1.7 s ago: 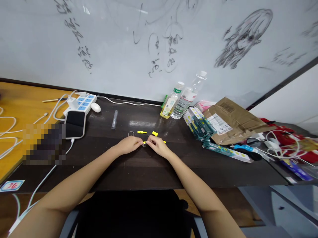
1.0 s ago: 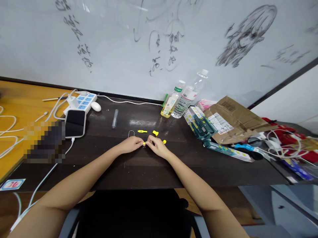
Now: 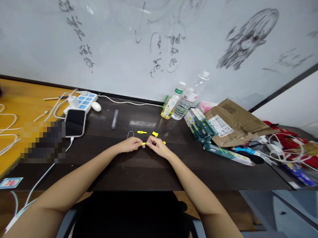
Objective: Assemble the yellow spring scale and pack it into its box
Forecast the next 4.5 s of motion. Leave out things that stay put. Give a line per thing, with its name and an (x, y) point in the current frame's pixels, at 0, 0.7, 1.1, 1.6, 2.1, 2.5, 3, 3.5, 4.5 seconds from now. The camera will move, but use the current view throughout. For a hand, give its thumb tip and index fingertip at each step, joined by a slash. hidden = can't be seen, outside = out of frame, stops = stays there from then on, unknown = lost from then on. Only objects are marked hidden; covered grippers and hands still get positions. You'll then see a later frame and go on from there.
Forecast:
yellow scale rod with spring and hook: (144, 143) (144, 144) (144, 143) (145, 141) (147, 140) (146, 141) (144, 144) (146, 133) (142, 140)
left hand: (142, 144)/(143, 148) (143, 145)/(144, 149) (143, 144)/(143, 149) (144, 142)/(146, 141) (147, 139)/(144, 141) (144, 143)/(143, 144) (143, 138)/(142, 139) (141, 130)/(140, 128) (141, 130)/(144, 128)
right hand: (146, 143)/(149, 146) (145, 142)/(149, 146) (146, 142)/(150, 145) (147, 140)/(149, 144) (146, 142)/(146, 144) (152, 141)/(147, 139) (145, 145)/(146, 146) (152, 135)/(152, 137) (143, 149)/(142, 150)

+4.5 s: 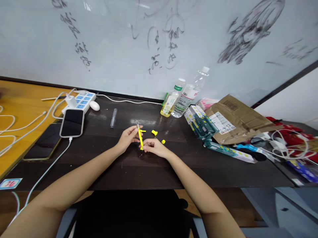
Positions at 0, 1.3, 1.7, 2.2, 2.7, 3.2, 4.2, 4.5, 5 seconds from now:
yellow scale rod with spring and hook: (141, 139) (137, 135) (137, 135) (135, 137) (132, 140) (133, 140) (133, 142) stops
left hand: (140, 129)/(143, 127) (142, 134)/(145, 131) (141, 134)/(143, 132) (140, 134)/(141, 132) (140, 131)/(139, 133) (141, 132)/(140, 134) (141, 134)/(140, 135) stops
right hand: (142, 148)/(141, 149) (157, 132)/(155, 131) (149, 137)/(146, 134) (141, 134)/(141, 131) (147, 134)/(147, 134) (145, 136)/(144, 135) (149, 131)/(145, 138) (145, 134)/(143, 137) (143, 135)/(144, 140)

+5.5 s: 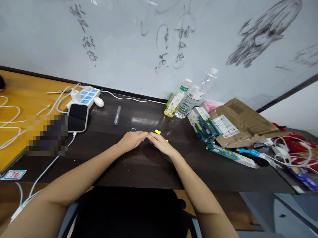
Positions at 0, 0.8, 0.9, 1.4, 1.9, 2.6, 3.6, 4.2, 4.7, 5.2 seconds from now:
yellow scale rod with spring and hook: (137, 142) (137, 143) (136, 147) (135, 149) (136, 148) (136, 141) (135, 133) (132, 140) stops
flat yellow adjusting stem: (148, 134) (148, 135) (148, 135) (150, 136) (151, 135) (141, 118) (130, 110) (132, 114) (130, 114) (130, 123)
left hand: (143, 138)/(145, 140) (149, 135)/(146, 135) (149, 134)/(146, 134) (147, 134)/(145, 137) (150, 133)/(150, 138) (142, 124)/(142, 125) (136, 118)/(134, 118) (134, 117)/(131, 119) (134, 117)/(130, 120) (132, 120)/(131, 117)
right hand: (148, 136)/(152, 142) (147, 136)/(146, 143) (148, 136)/(147, 142) (148, 137)/(149, 139) (153, 134)/(150, 134) (143, 142)/(140, 139) (134, 148)/(137, 148) (134, 156)/(135, 158) (138, 155)/(135, 159) (138, 150)/(142, 156)

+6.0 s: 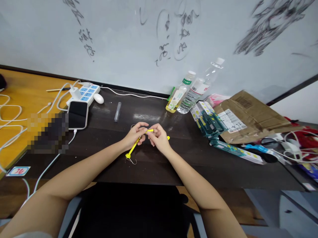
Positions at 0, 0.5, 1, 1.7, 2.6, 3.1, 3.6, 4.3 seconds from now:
yellow scale rod with spring and hook: (134, 147) (136, 145) (126, 132) (136, 137) (143, 133) (140, 134) (139, 138) (140, 140)
flat yellow adjusting stem: (150, 131) (152, 127) (125, 107) (150, 133) stops
clear plastic scale tube: (118, 111) (118, 111) (118, 111) (113, 106) (175, 119) (166, 121) (160, 125) (158, 126)
left hand: (149, 128)/(148, 126) (151, 130)/(150, 134) (129, 111)/(128, 115) (144, 137)/(145, 136) (148, 133)/(147, 136) (146, 129)/(145, 132) (142, 124)/(148, 125) (142, 126)/(149, 128)
right hand: (148, 132)/(151, 130) (159, 122)/(156, 124) (153, 129)/(151, 130) (111, 109)/(112, 106) (169, 121)/(170, 115) (158, 128)/(159, 122) (152, 132)/(152, 126) (151, 133)/(150, 130)

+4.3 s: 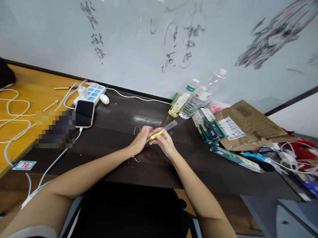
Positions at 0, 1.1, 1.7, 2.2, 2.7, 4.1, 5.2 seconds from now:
yellow scale rod with spring and hook: (144, 141) (155, 134) (164, 135) (162, 135) (161, 132) (159, 132) (154, 134)
flat yellow adjusting stem: (157, 134) (178, 126) (180, 122) (180, 121) (179, 116) (174, 114) (175, 127)
clear plastic scale tube: (165, 129) (184, 124) (186, 119) (185, 118) (176, 120) (169, 123) (165, 130)
left hand: (148, 128)/(153, 130) (152, 128)/(153, 134) (156, 144)/(160, 133) (156, 144)/(159, 135) (158, 141)/(154, 137) (158, 138)/(156, 135) (153, 134)/(152, 138)
right hand: (156, 135)/(154, 132) (165, 131)/(171, 128) (172, 126)/(174, 124) (170, 127)/(172, 125) (165, 128)/(160, 129) (159, 131)/(154, 131) (163, 129)/(158, 127)

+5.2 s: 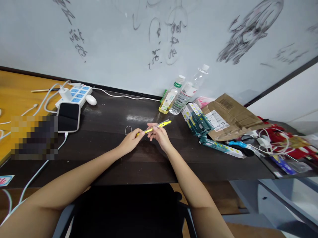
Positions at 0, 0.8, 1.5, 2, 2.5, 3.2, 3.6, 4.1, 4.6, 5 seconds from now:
yellow scale rod with spring and hook: (145, 132) (141, 124) (137, 126) (137, 126) (137, 129) stops
flat yellow adjusting stem: (165, 124) (157, 114) (155, 121) (155, 122) (156, 125) (158, 126) (158, 126) (158, 126) stops
clear plastic scale tube: (155, 128) (148, 120) (144, 124) (143, 124) (145, 127) stops
small metal nut: hidden hidden (153, 132) (164, 147) (166, 146) (165, 124) (165, 124) (164, 124) (162, 125) (161, 126)
left hand: (144, 133)/(144, 137) (138, 127)/(139, 129) (137, 126)/(136, 129) (136, 126)/(135, 130) (138, 128)/(137, 131) stops
right hand: (153, 127)/(148, 125) (160, 125)/(157, 123) (155, 133)/(154, 134) (159, 131)/(161, 136) (167, 147)/(167, 149) (168, 122)/(169, 123) (166, 122)/(167, 124) (164, 123)/(164, 123) (162, 125)/(163, 125) (161, 125)/(161, 125)

